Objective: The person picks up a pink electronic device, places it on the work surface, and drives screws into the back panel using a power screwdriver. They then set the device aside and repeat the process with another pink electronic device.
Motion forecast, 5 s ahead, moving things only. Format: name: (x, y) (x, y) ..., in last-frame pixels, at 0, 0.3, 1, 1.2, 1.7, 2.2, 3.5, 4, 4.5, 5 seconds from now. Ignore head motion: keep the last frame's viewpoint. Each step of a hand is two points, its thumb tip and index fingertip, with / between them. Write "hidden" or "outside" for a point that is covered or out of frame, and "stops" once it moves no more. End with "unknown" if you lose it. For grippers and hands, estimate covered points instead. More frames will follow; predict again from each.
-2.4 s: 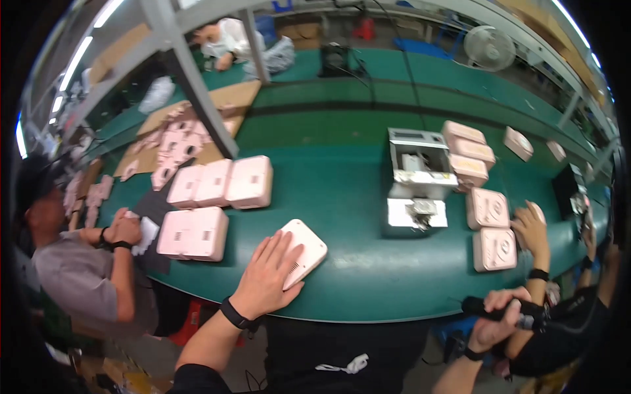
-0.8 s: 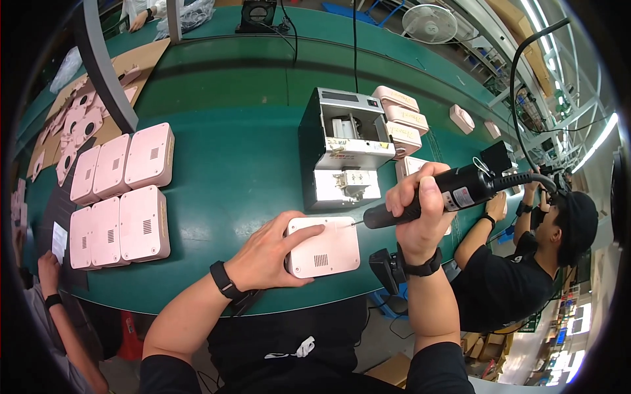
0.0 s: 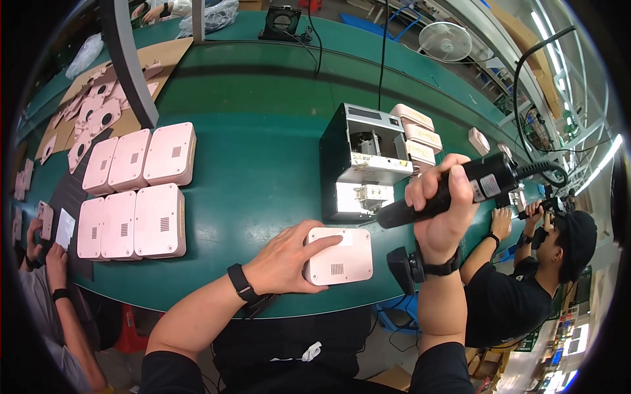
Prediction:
black power screwdriver: (450, 191) (436, 201) (442, 204) (430, 208) (425, 204) (457, 181) (422, 220) (480, 165) (459, 174) (425, 217)
pink square electronic device: (338, 255) (338, 255) (339, 256) (339, 255) (337, 255) (343, 251) (344, 275) (342, 273) (344, 257) (342, 257)
left hand: (322, 283)/(339, 238) (323, 283)/(341, 238) (324, 284)/(341, 239) (324, 283)/(341, 238) (319, 286)/(341, 240) (323, 281)/(344, 240) (317, 300)/(349, 264) (319, 298)/(345, 264) (321, 287)/(344, 246) (323, 288)/(343, 246)
right hand: (458, 169)/(444, 165) (439, 182)/(424, 175) (448, 186)/(432, 177) (436, 192)/(424, 185) (419, 190)/(413, 182) (465, 158)/(451, 156) (416, 211)/(409, 198) (507, 160)/(502, 140) (458, 147)/(454, 146) (414, 208)/(412, 187)

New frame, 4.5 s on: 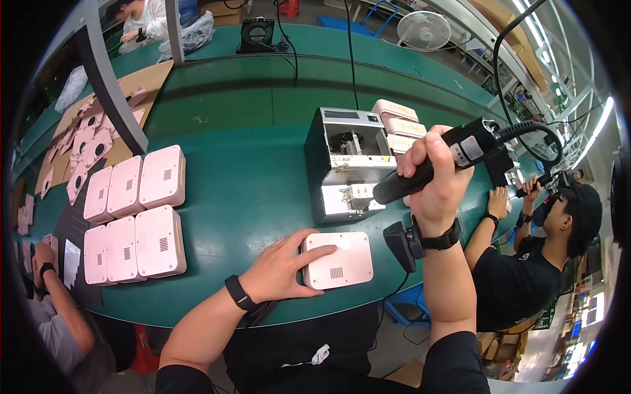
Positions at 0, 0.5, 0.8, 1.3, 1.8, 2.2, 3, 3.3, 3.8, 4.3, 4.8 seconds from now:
black power screwdriver: (438, 163) (397, 212) (380, 216) (378, 216) (444, 179) (439, 233) (421, 255) hidden hidden hidden hidden
pink square electronic device: (337, 259) (337, 258) (338, 259) (339, 259) (334, 252) (333, 250) (329, 246) (342, 237) (333, 228) (324, 218) (336, 234)
left hand: (319, 291)/(335, 248) (321, 291)/(334, 248) (321, 291)/(335, 250) (321, 290)/(337, 250) (315, 284)/(332, 241) (316, 282)/(330, 239) (316, 276)/(328, 235) (336, 278)/(345, 234) (328, 265)/(338, 221) (328, 278)/(339, 226) (321, 271)/(314, 211)
right hand: (432, 136)/(429, 135) (383, 205)/(383, 183) (358, 211)/(363, 190) (351, 214)/(357, 193) (436, 157)/(433, 149) (439, 215)/(430, 206) (413, 253)/(415, 235) (422, 243)/(423, 238) (415, 195)/(412, 202) (435, 206)/(434, 202) (434, 188)/(433, 202)

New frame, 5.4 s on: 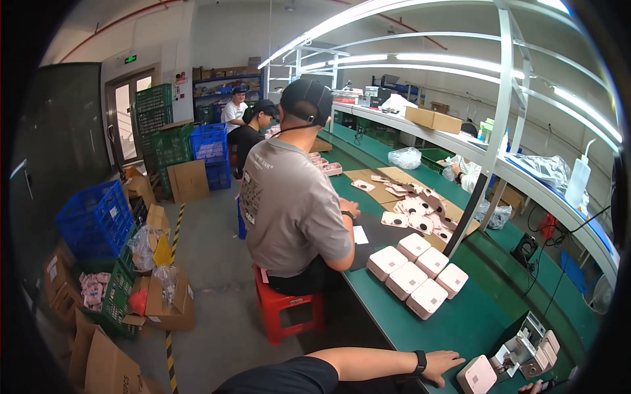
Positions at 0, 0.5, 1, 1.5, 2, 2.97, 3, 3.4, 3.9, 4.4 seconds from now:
black power screwdriver: hidden outside outside (555, 347) (541, 367) (544, 364) (547, 362) (542, 352) (522, 341) (512, 344)
left hand: (435, 385)/(465, 359) (453, 390)/(490, 367) (452, 392)/(488, 372) (455, 382)/(484, 368) (454, 378)/(481, 365) (453, 379)/(479, 367) (452, 380)/(479, 367) (455, 378)/(481, 365) stops
right hand: (542, 381)/(536, 386) (535, 390)/(536, 389) outside (563, 333)/(559, 336) (549, 357)/(546, 359) (546, 358)/(547, 358) (550, 354)/(550, 354) (549, 340)/(547, 341) (522, 336)/(526, 339) (513, 337)/(517, 344)

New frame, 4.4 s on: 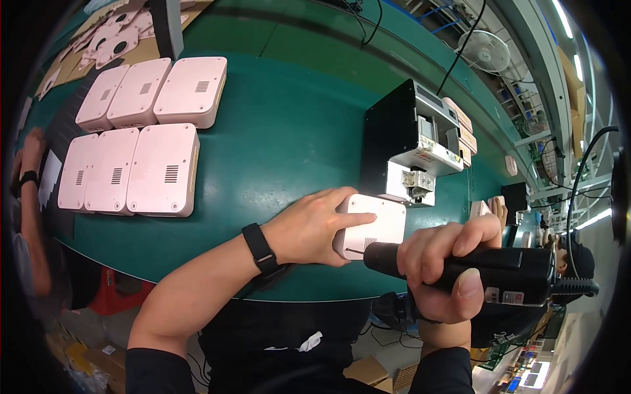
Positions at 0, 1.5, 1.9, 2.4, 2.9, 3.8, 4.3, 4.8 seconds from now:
black power screwdriver: (463, 270) (454, 319) (456, 309) (461, 309) (506, 257) (513, 209) (516, 190) (510, 214)
pink square electronic device: (371, 227) (487, 222) stops
pink square electronic device: (164, 169) (164, 169) (174, 173) (315, 232) (383, 258) (378, 238) stops
pink square electronic device: (112, 170) (112, 170) (112, 170) (270, 170) (291, 173) stops
left hand: (347, 255)/(374, 218) (413, 255)/(403, 241) (222, 210)/(174, 162) (296, 277)/(318, 215) (349, 285)/(390, 249) (345, 267)/(378, 223) stops
right hand: (473, 279)/(467, 241) (455, 323)/(453, 305) (466, 307)/(462, 293) (470, 311)/(467, 294) (512, 239)/(512, 232) (514, 186)/(509, 181) (523, 167)/(516, 164) (511, 194)/(506, 189)

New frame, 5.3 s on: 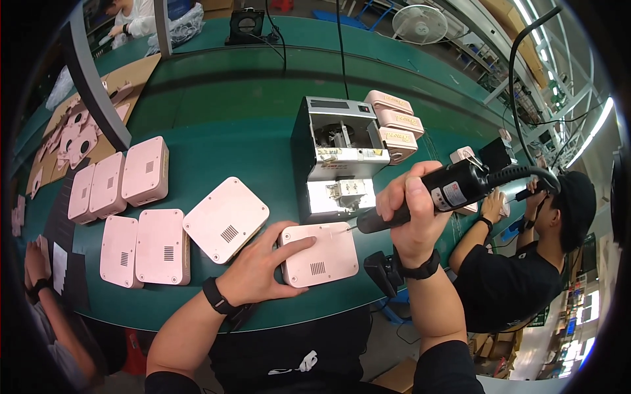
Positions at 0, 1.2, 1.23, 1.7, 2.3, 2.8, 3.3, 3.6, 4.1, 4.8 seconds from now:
black power screwdriver: (426, 197) (407, 186) (406, 185) (406, 183) (429, 164) (383, 192) (356, 201) (354, 189) (441, 174) (438, 237)
pink square electronic device: (318, 253) (310, 256) (311, 255) (314, 254) (319, 260) (310, 259) (302, 257) (304, 260) (314, 258) (314, 248)
right hand: (413, 180)/(411, 177) (396, 168)/(389, 165) (396, 166)/(389, 163) (391, 168)/(387, 161) (422, 135)/(417, 131) (356, 181)/(356, 163) (328, 199)/(338, 179) (306, 192)/(316, 173) (448, 148)/(430, 139) (448, 229)/(431, 209)

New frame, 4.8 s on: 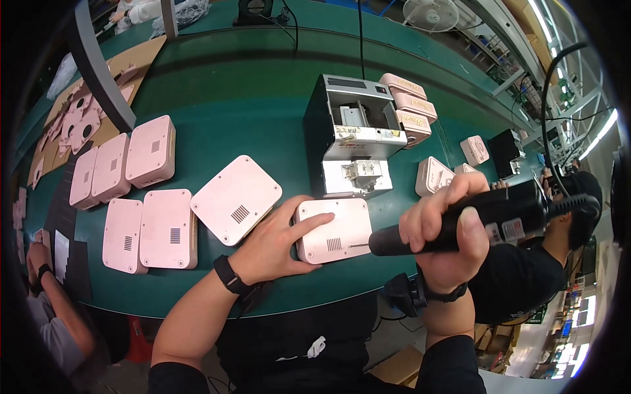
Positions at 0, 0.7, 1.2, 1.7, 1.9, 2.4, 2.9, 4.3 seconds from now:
black power screwdriver: (461, 221) (441, 249) (476, 183) (475, 203) (478, 160) (477, 212) (464, 228) (416, 259)
right hand: (473, 212)/(453, 192) (438, 250)/(429, 221) (483, 163)/(472, 149) (480, 180)/(469, 173) (477, 130)/(467, 126) (481, 197)/(469, 184) (460, 222)/(453, 205) (428, 271)/(415, 216)

